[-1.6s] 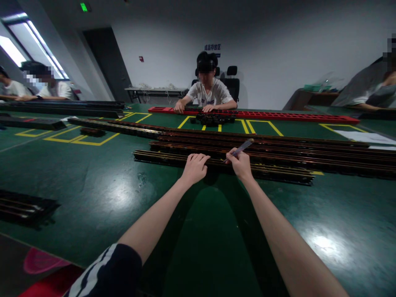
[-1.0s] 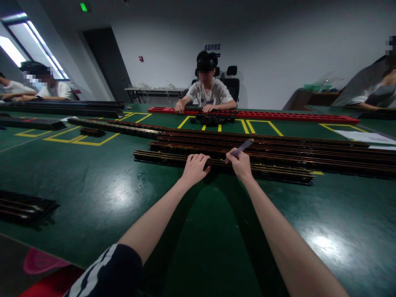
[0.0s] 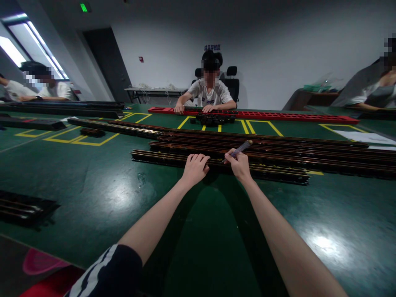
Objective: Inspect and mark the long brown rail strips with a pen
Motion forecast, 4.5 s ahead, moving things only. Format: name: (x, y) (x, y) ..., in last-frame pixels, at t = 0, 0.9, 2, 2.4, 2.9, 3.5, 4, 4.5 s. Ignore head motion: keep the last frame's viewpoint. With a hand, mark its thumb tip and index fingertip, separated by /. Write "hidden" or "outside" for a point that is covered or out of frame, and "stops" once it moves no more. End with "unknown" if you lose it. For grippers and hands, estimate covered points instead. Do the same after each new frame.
long brown rail strip: (214, 166) (214, 166) (206, 164) stops
left hand: (207, 165)/(210, 159) (207, 164)/(209, 159) (198, 164)/(209, 157) (204, 165)/(211, 157) (208, 166)/(210, 158) stops

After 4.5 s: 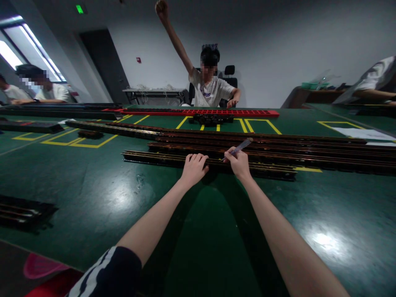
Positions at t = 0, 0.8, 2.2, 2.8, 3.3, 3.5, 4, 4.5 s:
long brown rail strip: (204, 164) (202, 164) (196, 163) stops
left hand: (207, 165)/(208, 158) (206, 164)/(208, 158) (198, 164)/(208, 157) (208, 166)/(208, 157) stops

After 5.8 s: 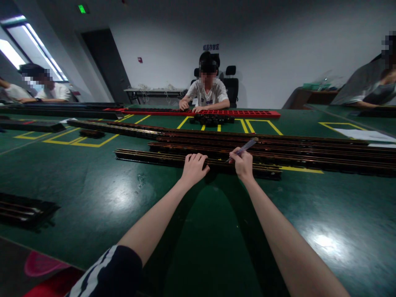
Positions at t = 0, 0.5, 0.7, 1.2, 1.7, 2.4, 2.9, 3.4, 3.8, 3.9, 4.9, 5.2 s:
gray marker pen: (244, 148) (245, 148) (245, 148) (244, 150) (244, 150) (245, 150) (251, 151) (254, 152) (255, 154) (256, 155) (257, 158) (259, 158)
left hand: (207, 165)/(208, 159) (207, 164)/(208, 158) (207, 164)/(208, 159) (206, 164)/(207, 158) (204, 165)/(207, 159) (206, 165)/(208, 159) (224, 168)/(220, 160) (225, 168)/(220, 160) (224, 168)/(220, 160) (224, 168)/(220, 160) (224, 169)/(220, 159) (226, 170)/(226, 159)
right hand: (231, 152)/(230, 157) (231, 152)/(231, 157) (231, 152)/(231, 156) (230, 153)/(229, 158) (231, 153)/(230, 159) (231, 153)/(231, 158) (237, 154)/(236, 159) (238, 156)/(238, 160) (239, 157)/(239, 161) (239, 156)/(239, 162) (240, 159)/(241, 163) (241, 161)/(241, 165)

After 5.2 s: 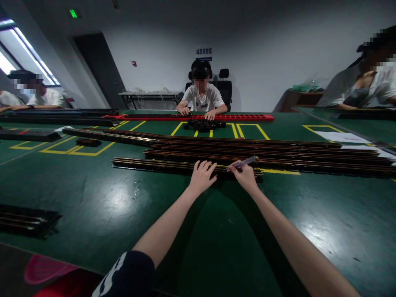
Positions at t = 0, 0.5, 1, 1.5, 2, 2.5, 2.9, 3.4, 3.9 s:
gray marker pen: (244, 163) (244, 163) (245, 163) (247, 162) (251, 164) (255, 164) stops
right hand: (228, 165)/(229, 169) (231, 165)/(230, 169) (232, 165)/(232, 169) (233, 164)/(232, 169) (237, 165)/(237, 170) (241, 165)/(240, 170) stops

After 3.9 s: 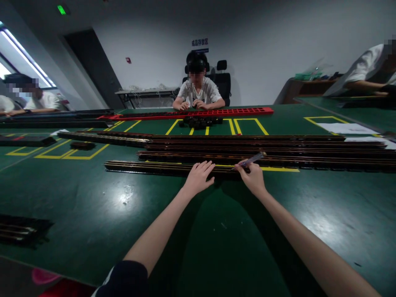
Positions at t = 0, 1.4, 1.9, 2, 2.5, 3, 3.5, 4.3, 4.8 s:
gray marker pen: (251, 160) (256, 161) (259, 162) (260, 162) (260, 161) (262, 162) stops
left hand: (215, 176)/(216, 165) (224, 174)/(222, 165) stops
right hand: (236, 164)/(236, 167) (240, 164)/(240, 168) (242, 164)/(242, 168) (242, 164)/(242, 168) (245, 163)/(244, 168) (247, 164)/(246, 167) stops

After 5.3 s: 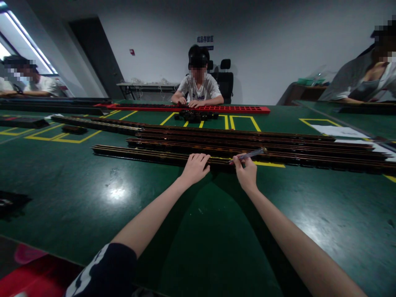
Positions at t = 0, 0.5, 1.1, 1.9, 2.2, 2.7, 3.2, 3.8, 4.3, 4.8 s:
gray marker pen: (251, 154) (252, 154) (253, 155) (251, 154) (251, 154) (252, 154) (259, 155) (258, 154) (264, 155) (264, 155)
right hand: (234, 155)/(234, 159) (234, 155)/(234, 158) (233, 155)/(234, 159) (233, 155)/(234, 160) (233, 155)/(234, 160) (234, 155)/(235, 159) (244, 154)/(242, 158) (242, 155)/(241, 159) (249, 154)/(247, 160) (248, 154)/(247, 160)

